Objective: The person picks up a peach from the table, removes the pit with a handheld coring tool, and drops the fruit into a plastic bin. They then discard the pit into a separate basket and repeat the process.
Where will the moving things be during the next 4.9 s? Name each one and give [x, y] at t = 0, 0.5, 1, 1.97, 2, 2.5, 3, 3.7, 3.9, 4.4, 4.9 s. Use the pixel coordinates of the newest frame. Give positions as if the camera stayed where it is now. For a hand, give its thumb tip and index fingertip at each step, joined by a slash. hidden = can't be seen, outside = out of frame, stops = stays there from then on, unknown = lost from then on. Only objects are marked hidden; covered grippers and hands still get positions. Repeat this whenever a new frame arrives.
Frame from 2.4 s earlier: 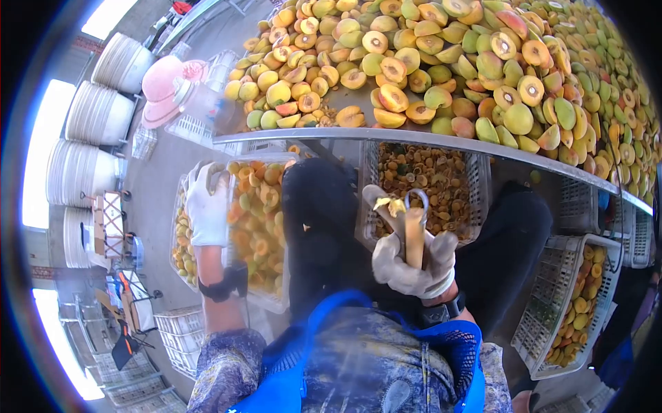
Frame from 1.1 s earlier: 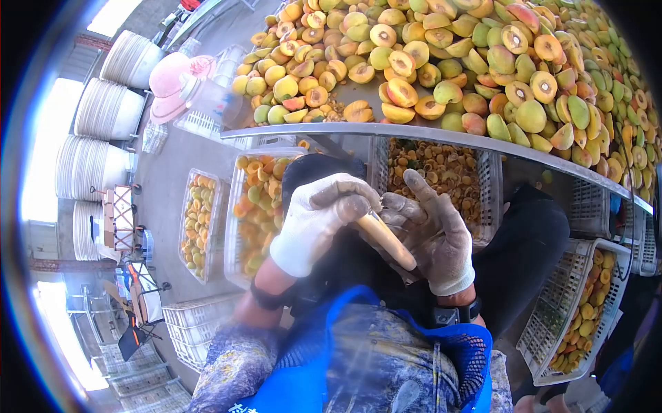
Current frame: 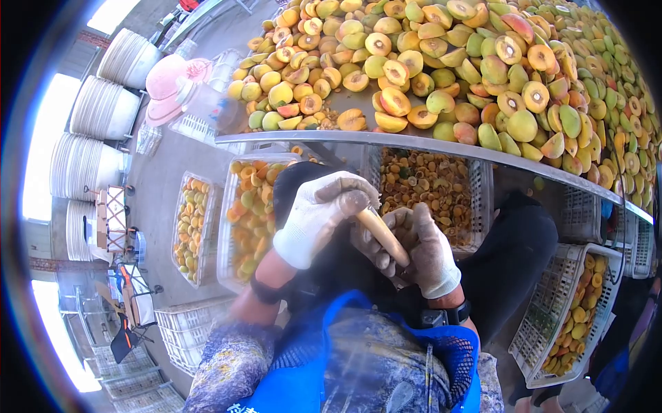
wooden-handled coring tool: [381, 233] [397, 208] [420, 191] [405, 210] [403, 211] [389, 200] [389, 204] [386, 207] [388, 217] [402, 208] [402, 188]
yellow peach half: [396, 72] [396, 72] [396, 72] [386, 179] [383, 181] [386, 183] [389, 188] [390, 191] [397, 193] hidden hidden
orange peach half: [352, 121] [352, 121] [352, 121] [352, 121] [352, 121] [352, 121] [352, 121] [352, 121] [352, 121] [352, 121] [376, 154]
left hand: [367, 196]/[372, 196] [398, 185]/[397, 184] [401, 78]/[395, 54] [382, 171]/[387, 159] [382, 170]/[388, 159] [379, 155]/[398, 168] [389, 159]/[399, 173] [389, 161]/[397, 181] [399, 164]/[406, 188] [308, 121]/[304, 109] [377, 146]/[378, 131]
right hand: [429, 204]/[379, 227] [387, 215]/[390, 212] [434, 180]/[405, 191] [422, 201]/[392, 216] [418, 202]/[390, 216] [380, 207]/[382, 204] [382, 206]/[383, 209] [384, 206]/[375, 227] [396, 205]/[386, 234] [415, 201]/[399, 215] [383, 210]/[382, 196]

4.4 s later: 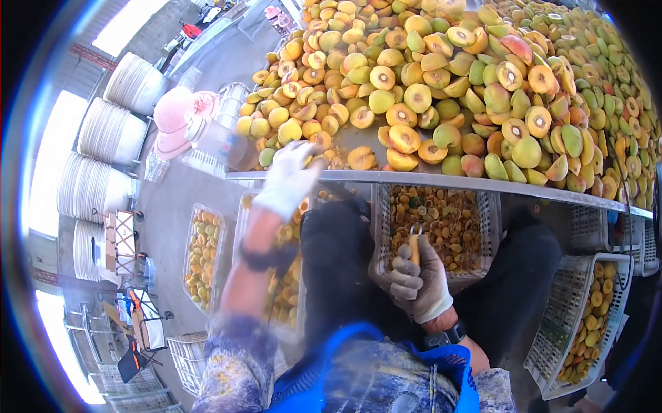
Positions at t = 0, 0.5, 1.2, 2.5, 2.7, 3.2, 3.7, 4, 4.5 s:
wooden-handled coring tool: [415, 246] [414, 228] [407, 243] [405, 247] [406, 250] [413, 257] [421, 240] [414, 244] [420, 243]
orange peach half: [361, 158] [389, 198] [408, 229] [408, 232] [410, 230] [413, 236] hidden hidden hidden
yellow-green peach half: [385, 136] [385, 136] [385, 136] [385, 136] [385, 136] [385, 136] [385, 136] [389, 148] [399, 176]
left hand: [320, 164]/[315, 151] [390, 190]/[390, 175] [411, 205]/[421, 205] [410, 204]/[421, 209] [410, 201]/[425, 212] [424, 195]/[437, 210] [279, 166]/[279, 161] [395, 135]/[393, 128] [396, 182]/[399, 171]
right hand: [427, 238]/[412, 253] [397, 250]/[396, 236] [401, 246]/[400, 245] [403, 242]/[396, 268] [411, 239]/[400, 269] [424, 244]/[413, 276] [433, 232]/[422, 247] [425, 231]/[412, 247] [430, 229]/[413, 233]

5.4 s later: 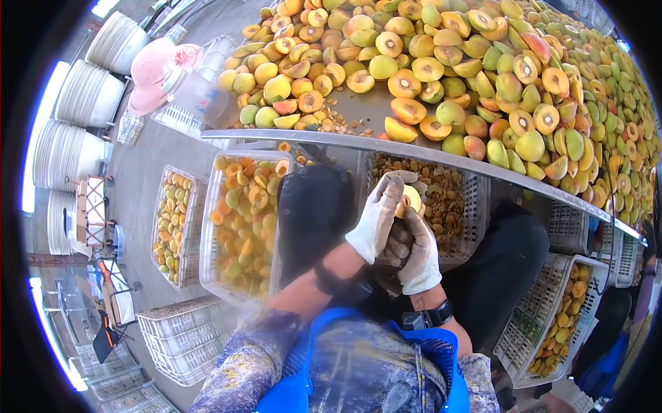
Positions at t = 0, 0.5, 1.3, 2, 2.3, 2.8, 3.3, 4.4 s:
wooden-handled coring tool: [407, 213] [437, 217] [435, 210] [396, 217] [394, 220] [406, 214] [405, 216] [399, 220]
yellow-green peach half: [410, 201] [427, 209] [395, 199] [400, 204] [400, 208] [410, 202] stops
left hand: [397, 177]/[415, 182] [414, 203]/[437, 186] [402, 178]/[399, 180] [403, 175]/[408, 194] [405, 180]/[407, 201] [413, 184]/[418, 187] [413, 189]/[418, 189] [409, 167]/[412, 199]
right hand: [413, 207]/[403, 214] [430, 214]/[421, 217] [437, 206]/[421, 213] [391, 222]/[389, 218] [391, 222]/[385, 223] [404, 216]/[393, 217] [405, 216]/[392, 218] [399, 221]/[385, 228]

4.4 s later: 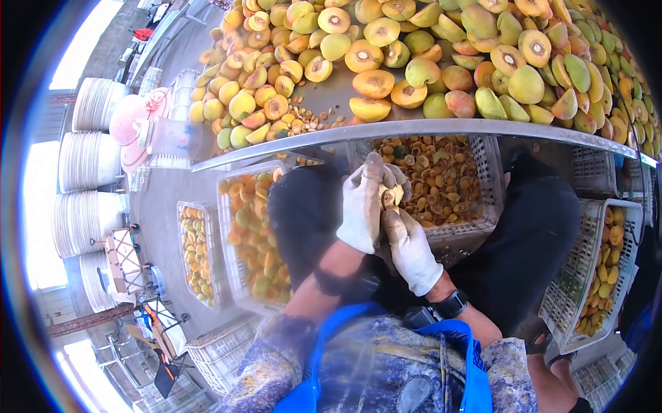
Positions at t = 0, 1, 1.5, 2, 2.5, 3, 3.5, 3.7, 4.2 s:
wooden-handled coring tool: [391, 209] [396, 212] [397, 208] [400, 206] [413, 230] [408, 208] [400, 221] [434, 198] [419, 201]
yellow-green peach half: [391, 195] [400, 191] [402, 191] [404, 190] [409, 190] [414, 190] [402, 184] [386, 180] hidden
left hand: [377, 152]/[394, 185] [382, 152]/[405, 188] [383, 152]/[406, 188] [391, 150]/[411, 192] [411, 163]/[422, 204] [404, 141]/[415, 188] [390, 134]/[403, 162] [365, 134]/[391, 165] [275, 160]/[267, 152]
right hand: [388, 211]/[379, 220] [401, 204]/[393, 240] [397, 205]/[386, 230] [400, 203]/[394, 234] [418, 208]/[409, 248] [411, 203]/[405, 240] [399, 224]/[393, 222] [431, 202]/[420, 217] [420, 197]/[409, 213]

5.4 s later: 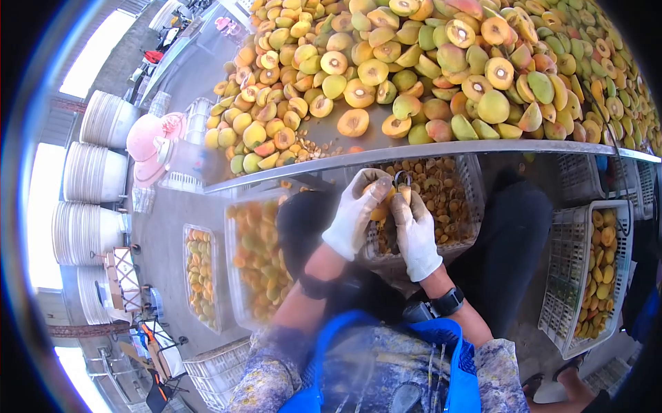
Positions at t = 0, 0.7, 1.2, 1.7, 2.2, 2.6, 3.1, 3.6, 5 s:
wooden-handled coring tool: [403, 193] [384, 215] [381, 217] [383, 224] [401, 235] [396, 246] [371, 231] [388, 228] [407, 208]
yellow-orange peach half: [381, 206] [383, 200] [378, 204] [384, 210] [402, 206] [383, 197] [331, 213] [279, 241] hidden
left hand: [384, 181]/[387, 180] [375, 176]/[383, 182] [373, 170]/[388, 188] [374, 179]/[387, 190] [400, 176]/[409, 195] [361, 157]/[387, 177] [286, 188]/[333, 186] [276, 234]/[279, 223] [236, 189]/[237, 191]
right hand: [389, 205]/[391, 194] [382, 217]/[377, 222] [382, 217]/[371, 231] [385, 225]/[376, 245] [407, 214]/[398, 253] [413, 220]/[402, 259] [353, 246]/[356, 232] [368, 249]/[371, 244] [400, 212]/[391, 214]

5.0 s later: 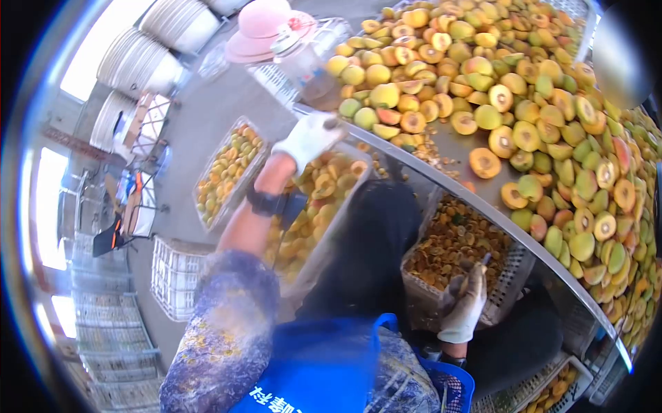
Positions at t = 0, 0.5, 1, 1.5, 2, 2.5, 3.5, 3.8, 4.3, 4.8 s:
wooden-handled coring tool: [479, 272] [463, 267] [465, 269] [478, 278] [489, 276] [461, 270] [451, 268] [449, 268] [450, 265] [452, 280]
orange-red peach half: [484, 162] [484, 162] [484, 162] [488, 165] [477, 256] [466, 256] [463, 257] [461, 257] [463, 255] [463, 263]
left hand: [345, 137]/[342, 138] [330, 183]/[322, 184] [329, 148]/[333, 147] [487, 159]/[483, 137] [491, 259]/[497, 248] [486, 239]/[482, 246] [478, 232]/[477, 242] [476, 233]/[475, 243] [477, 231]/[475, 241] [482, 243]/[480, 249]
right hand: [473, 271]/[463, 265] [467, 264]/[453, 264] [466, 267]/[454, 268] [478, 275]/[466, 270] [478, 272]/[475, 262] [459, 273]/[452, 273] [448, 271]/[446, 271] [445, 270]/[447, 268] [447, 268]/[446, 269] [454, 279]/[433, 289]

